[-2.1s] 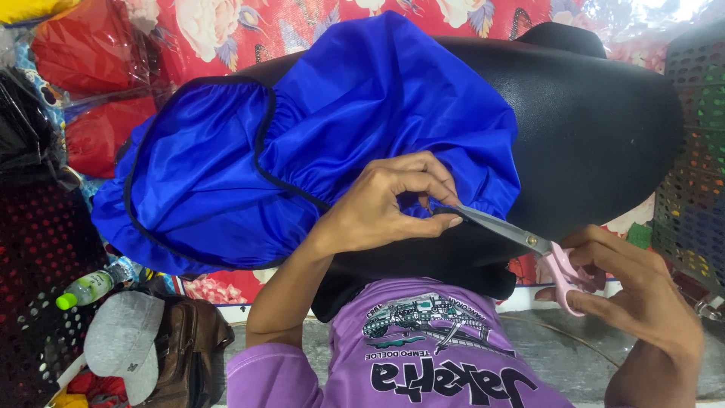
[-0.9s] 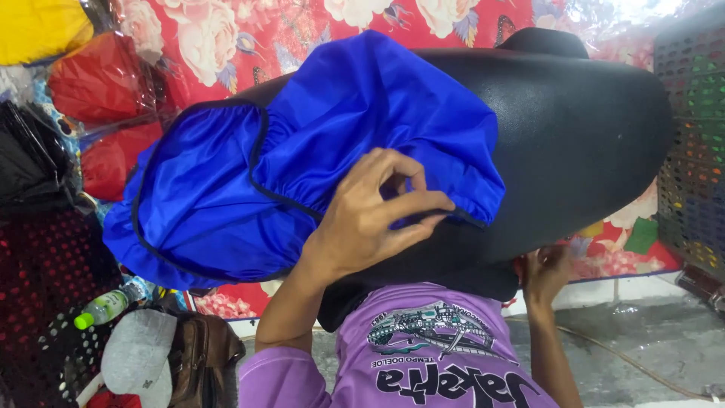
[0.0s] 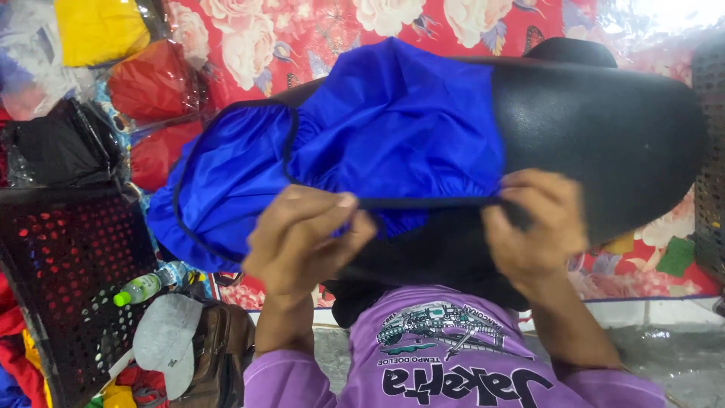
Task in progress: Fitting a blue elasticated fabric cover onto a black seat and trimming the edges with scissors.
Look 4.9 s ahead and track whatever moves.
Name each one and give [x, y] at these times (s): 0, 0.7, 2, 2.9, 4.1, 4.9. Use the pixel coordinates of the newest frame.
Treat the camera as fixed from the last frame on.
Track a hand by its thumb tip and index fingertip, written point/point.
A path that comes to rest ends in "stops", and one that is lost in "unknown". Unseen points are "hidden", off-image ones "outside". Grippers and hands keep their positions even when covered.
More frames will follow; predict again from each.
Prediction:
blue elasticated fabric seat cover: [338, 145] [492, 144] [511, 145] [520, 147] [486, 142] [483, 143]
left hand: [358, 200]/[351, 207] [328, 213]/[310, 215] [341, 193]/[345, 205] [352, 186]/[354, 194] [413, 228]/[397, 206] [331, 197]/[329, 215]
right hand: [502, 190]/[507, 195] [581, 187]/[567, 184] [577, 158]/[566, 167] [544, 165]/[563, 199] [484, 196]/[483, 213] [581, 191]/[552, 203]

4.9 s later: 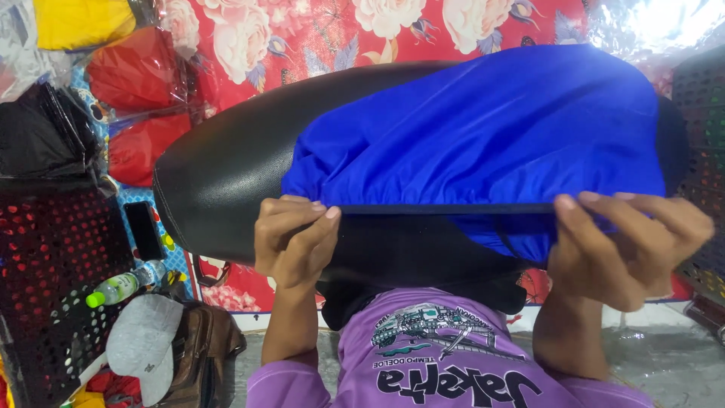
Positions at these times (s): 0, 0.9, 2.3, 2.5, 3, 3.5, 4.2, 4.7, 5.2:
blue elasticated fabric seat cover: [493, 147] [492, 147] [486, 144] [436, 174] [413, 139] stops
left hand: [335, 197]/[333, 215] [370, 187]/[364, 204] [250, 213]/[246, 205] [169, 312]/[176, 290] [380, 222]/[385, 201] [448, 220]/[424, 203] [388, 211]/[405, 203] [408, 221]/[414, 202] [394, 223]/[408, 206]
right hand: [587, 197]/[556, 208] [530, 183]/[534, 202] [678, 202]/[656, 224] [676, 253]/[659, 255] [509, 191]/[519, 189] [498, 186]/[501, 189] [495, 182]/[498, 187] [491, 186]/[494, 184] [546, 192]/[542, 223]

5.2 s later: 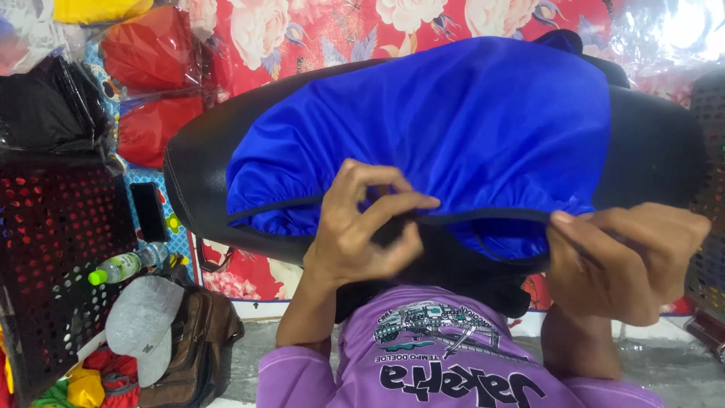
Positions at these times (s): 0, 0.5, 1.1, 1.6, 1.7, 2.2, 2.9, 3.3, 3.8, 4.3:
blue elasticated fabric seat cover: [433, 134] [439, 131] [466, 122] [467, 112] [467, 113] [457, 118] stops
left hand: [412, 217]/[429, 201] [418, 183]/[425, 191] [382, 182]/[386, 194] [374, 177]/[369, 188] [400, 185]/[399, 185] [414, 183]/[407, 190] [433, 203]/[435, 195] [415, 207]/[425, 212] [491, 209]/[501, 205] [467, 183]/[479, 183]
right hand: [568, 195]/[562, 226] [565, 200]/[569, 218] [653, 180]/[636, 210] [661, 173]/[653, 191] [621, 168]/[614, 186] [531, 191]/[537, 200] [532, 195]/[536, 196] [588, 204]/[577, 225] [550, 207]/[550, 233] [563, 202]/[555, 229]

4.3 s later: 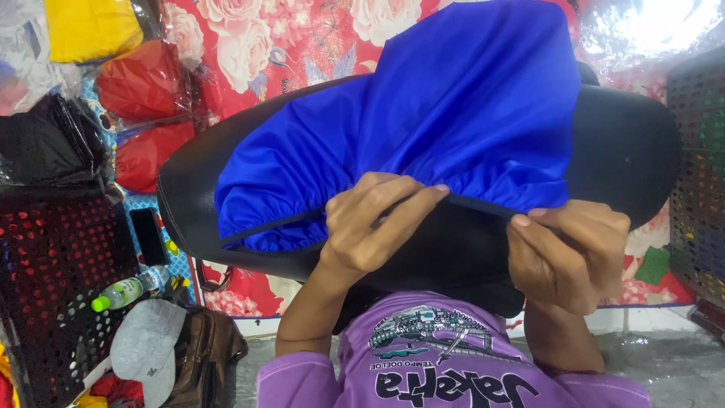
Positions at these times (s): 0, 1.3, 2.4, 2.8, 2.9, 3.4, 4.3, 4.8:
blue elasticated fabric seat cover: [419, 127] [405, 131] [410, 136] [431, 129] [470, 134] [426, 140] [441, 135] [450, 136]
left hand: [432, 187]/[442, 186] [415, 193]/[410, 199] [467, 214]/[479, 214] [424, 189]/[427, 196] [404, 208]/[400, 217] [401, 183]/[403, 191] [405, 174]/[408, 183] [403, 174]/[405, 181]
right hand: [530, 199]/[524, 226] [515, 187]/[518, 200] [563, 205]/[547, 225] [630, 180]/[610, 201] [661, 189]/[632, 208] [612, 182]/[586, 189] [562, 164]/[546, 175] [644, 168]/[622, 196]

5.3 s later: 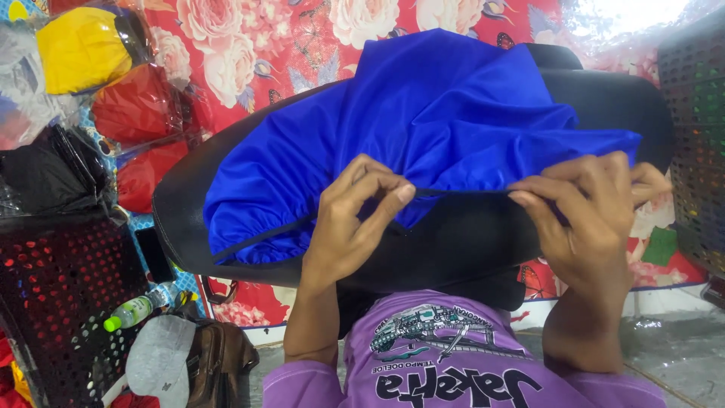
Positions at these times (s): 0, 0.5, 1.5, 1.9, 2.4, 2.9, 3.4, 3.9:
blue elasticated fabric seat cover: [408, 138] [395, 138] [404, 144] [391, 139] [366, 124] [366, 113] [364, 97] [358, 94]
left hand: [409, 189]/[406, 195] [386, 177]/[388, 186] [442, 212]/[414, 206] [405, 185]/[402, 187] [381, 146]/[382, 157] [344, 133]/[337, 141] [334, 122]/[323, 119] [344, 117]/[351, 130]
right hand: [513, 185]/[516, 187] [551, 179]/[547, 192] [515, 201]/[527, 233] [509, 167]/[511, 198] [513, 131]/[510, 152] [591, 97]/[570, 129] [602, 85]/[588, 106] [509, 110]/[510, 122]

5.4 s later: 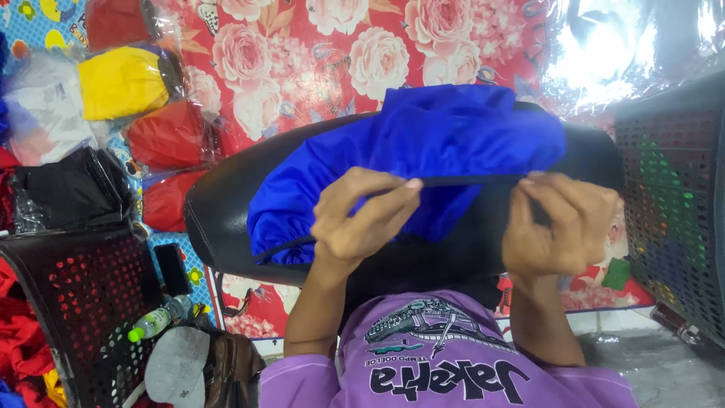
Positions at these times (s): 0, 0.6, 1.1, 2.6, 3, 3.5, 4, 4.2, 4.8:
left hand: [416, 186]/[415, 187] [385, 185]/[385, 189] [366, 186]/[365, 193] [388, 188]/[389, 187] [425, 203]/[412, 197] [429, 182]/[429, 188] [417, 186]/[415, 191] [399, 181]/[398, 194] [366, 175]/[365, 190]
right hand: [538, 167]/[527, 184] [523, 181]/[518, 184] [546, 173]/[545, 178] [473, 188]/[477, 189] [509, 192]/[516, 220] [492, 185]/[492, 206] [526, 189]/[518, 204] [534, 190]/[523, 208] [558, 177]/[545, 199]

